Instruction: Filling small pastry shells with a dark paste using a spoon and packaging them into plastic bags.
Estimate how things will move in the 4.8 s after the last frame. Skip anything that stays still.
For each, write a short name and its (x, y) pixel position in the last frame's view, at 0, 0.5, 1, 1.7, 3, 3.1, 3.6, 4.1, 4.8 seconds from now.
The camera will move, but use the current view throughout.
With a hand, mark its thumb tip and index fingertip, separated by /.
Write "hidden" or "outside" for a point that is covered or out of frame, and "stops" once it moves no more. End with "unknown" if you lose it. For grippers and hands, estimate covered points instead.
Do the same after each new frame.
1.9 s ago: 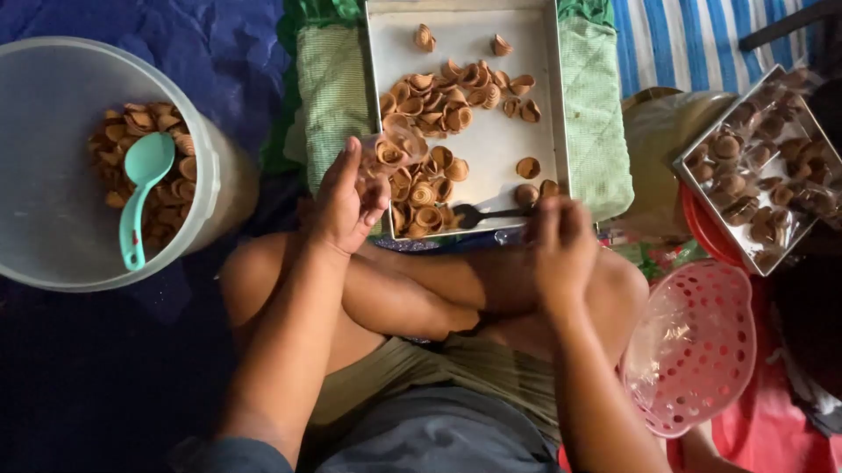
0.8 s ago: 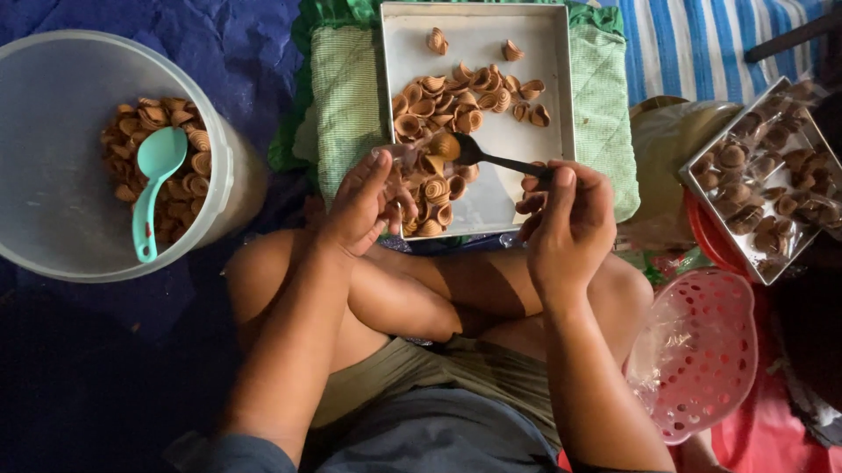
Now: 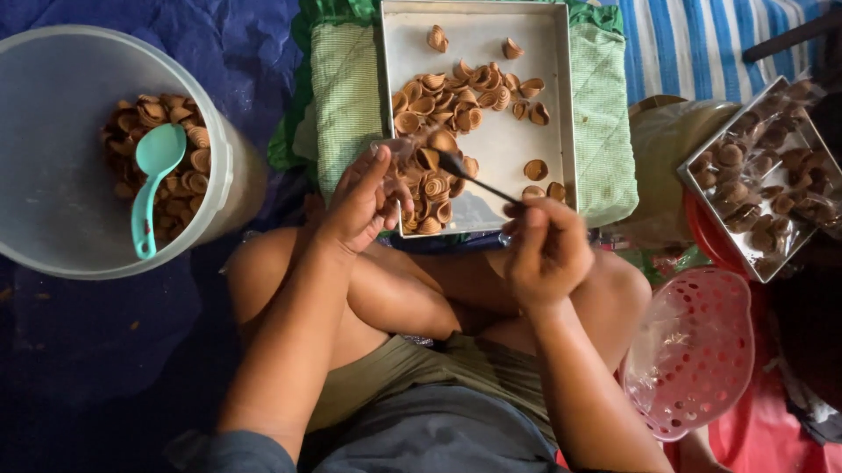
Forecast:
metal spoon: (480, 185) (490, 177) (487, 176) (516, 166) (510, 159) stops
small clear plastic bag: (409, 160) (409, 158) (413, 160) (416, 169) (759, 185) (773, 183) (765, 173) (756, 183) (757, 180)
left hand: (382, 141)/(405, 144) (383, 137)/(397, 157) (386, 142)/(406, 142) (382, 152)/(402, 152) (382, 166)/(409, 155) (361, 145)/(377, 117) (300, 118)/(308, 105) (308, 119)/(317, 105) (298, 116)/(306, 102)
right hand: (536, 205)/(527, 203) (537, 227)/(536, 213) (554, 217)/(539, 202) (569, 187)/(562, 183) (762, 163)/(784, 183) (789, 163)/(820, 187) (807, 180)/(799, 162) (749, 193)/(775, 167) (727, 162)/(725, 171)

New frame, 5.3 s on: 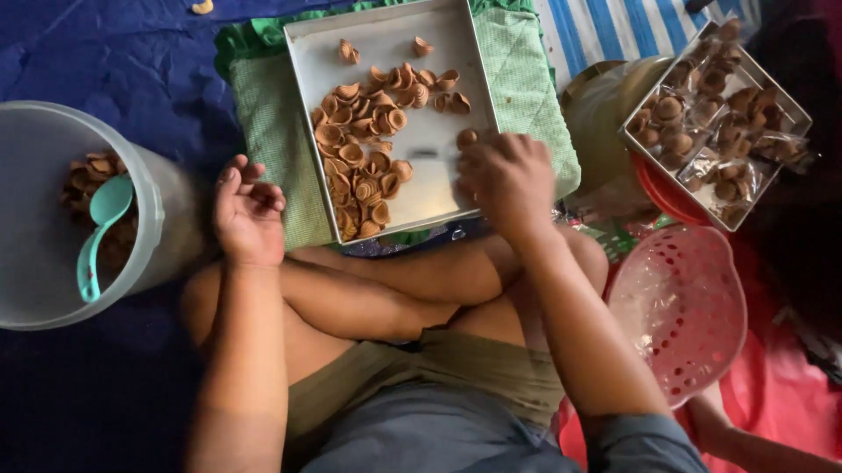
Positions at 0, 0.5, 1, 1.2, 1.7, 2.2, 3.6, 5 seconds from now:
metal spoon: (445, 156) (688, 282) (670, 286) (716, 307) (584, 242) (520, 240) hidden (469, 181)
small clear plastic bag: hidden hidden hidden (684, 306) (481, 260) (459, 272) (462, 312) (303, 214)
left hand: (229, 175)/(239, 161) (232, 175)/(244, 162) (233, 178)/(245, 167) (237, 183)/(248, 167) (467, 287)/(460, 249) (460, 269)/(432, 272) (470, 338)/(445, 329) (279, 184)/(309, 184)
right hand: (466, 170)/(466, 163) (629, 293)/(671, 289) (645, 319)/(659, 326) (700, 297)/(703, 317) (507, 258)/(553, 282) (471, 284)/(518, 289) (474, 329)/(495, 313) (486, 185)/(503, 194)

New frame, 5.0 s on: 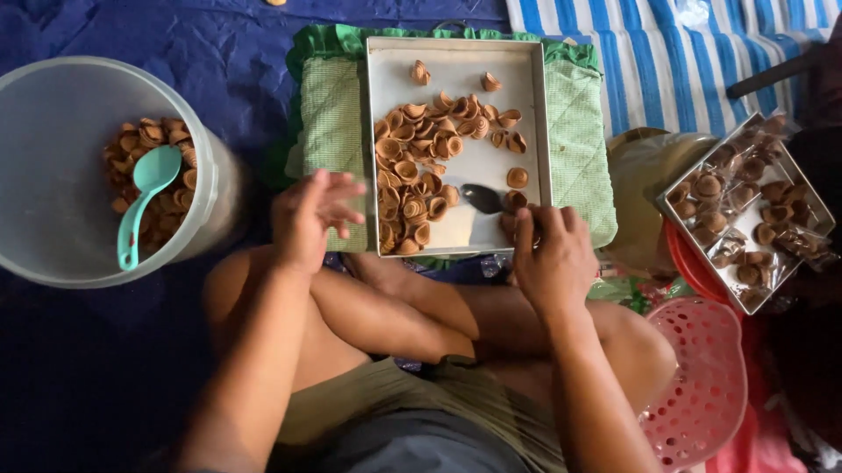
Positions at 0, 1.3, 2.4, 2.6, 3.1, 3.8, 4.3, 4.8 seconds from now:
metal spoon: (500, 205) (455, 196) (509, 169) (469, 193) (457, 198) (466, 197) (478, 183) (495, 161)
small clear plastic bag: (335, 208) (408, 191) (381, 182) (366, 183) (391, 189) (401, 196) (433, 196) (437, 188)
left hand: (319, 174)/(346, 179) (399, 158)/(406, 184) (354, 146)/(391, 161) (336, 147)/(369, 161) (363, 164)/(388, 176) (395, 165)/(417, 178) (420, 164)/(448, 165) (416, 162)/(447, 168)
right hand: (521, 213)/(535, 224) (465, 191)/(475, 195) (527, 187)/(530, 177) (488, 205)/(484, 198) (468, 207)/(461, 203) (482, 207)/(478, 198) (500, 183)/(494, 177) (534, 168)/(520, 161)

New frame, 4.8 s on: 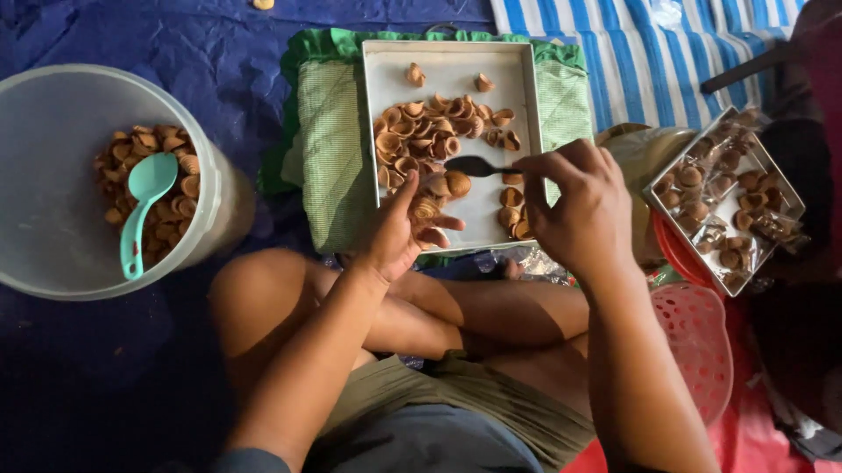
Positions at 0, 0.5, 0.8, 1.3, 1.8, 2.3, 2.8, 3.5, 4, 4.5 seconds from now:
metal spoon: (495, 169) (487, 188) (507, 180) (446, 230) (490, 203) (483, 205) (493, 208) (484, 199) (485, 196) (460, 196)
small clear plastic bag: (434, 196) (425, 197) (403, 188) (379, 198) (390, 208) (397, 213) stops
left hand: (412, 170)/(443, 175) (406, 169)/(436, 177) (370, 161)/(409, 166) (359, 185)/(374, 178) (371, 187)/(387, 179) (381, 197)/(399, 184) stops
right hand: (532, 176)/(519, 169) (524, 205)/(509, 192) (536, 202)/(527, 187) (463, 235)/(459, 229) (507, 217)/(504, 211) (503, 221)/(500, 217) (512, 222)/(510, 216) (500, 212)/(500, 209) (506, 212)/(507, 208) (483, 204)/(479, 198)

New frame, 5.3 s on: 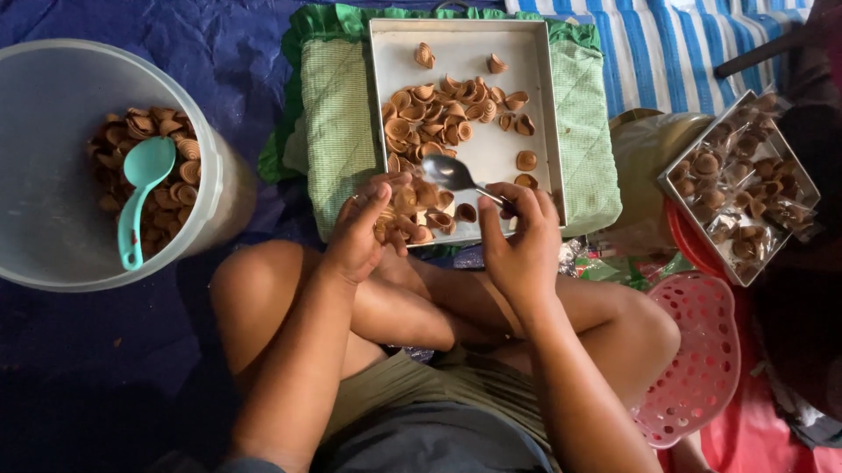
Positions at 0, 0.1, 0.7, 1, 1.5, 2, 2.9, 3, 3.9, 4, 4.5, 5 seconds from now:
metal spoon: (474, 188) (479, 183) (466, 186) (462, 192) (457, 197) (427, 183) (485, 296) (492, 300) (679, 197) (708, 176) (778, 220) (725, 261)
small clear plastic bag: (403, 205) (403, 206) (416, 211) (415, 214) (414, 218) (408, 216) (472, 264) (476, 266) (664, 210) (705, 197) (744, 236) (748, 235)
left hand: (382, 188)/(403, 177) (383, 189)/(403, 177) (395, 196)/(415, 186) (397, 197)/(417, 188) (399, 196)/(414, 193) (423, 231)/(421, 193) (474, 265)/(463, 231) (475, 261)/(462, 229) (463, 298)/(459, 285) stops
right hand: (482, 201)/(487, 192) (471, 205)/(480, 196) (436, 209)/(447, 206) (429, 211)/(436, 207) (433, 212)/(433, 224) (429, 210)/(449, 205) (489, 274)/(492, 284) (493, 277)/(498, 290) (673, 213)/(671, 209) (712, 202)/(715, 198) (771, 237)/(767, 242) (715, 271)/(708, 275)

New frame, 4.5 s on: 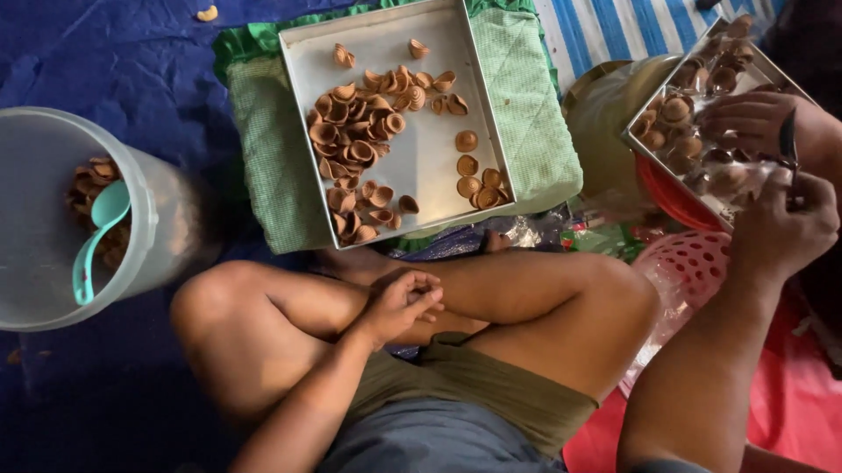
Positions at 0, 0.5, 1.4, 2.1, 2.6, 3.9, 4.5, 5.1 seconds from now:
metal spoon: (791, 155) (740, 213) (668, 276) (667, 277) (666, 278) (562, 240) (511, 240) (485, 256)
small clear plastic bag: hidden hidden hidden hidden (648, 285) (499, 259) (456, 275) (441, 293)
left hand: (436, 298)/(438, 285) (438, 298)/(439, 286) (434, 300)/(428, 297) (416, 287)/(412, 282) (415, 288)/(414, 281) (489, 276)/(482, 265) (439, 286)/(439, 279) (444, 313)/(446, 288)
right hand: (785, 176)/(783, 183) (728, 227)/(723, 232) (666, 281)/(663, 285) (646, 268)/(651, 262) (659, 285)/(673, 271) (514, 249)/(505, 253) (468, 282)/(476, 270) (452, 299)/(461, 284)

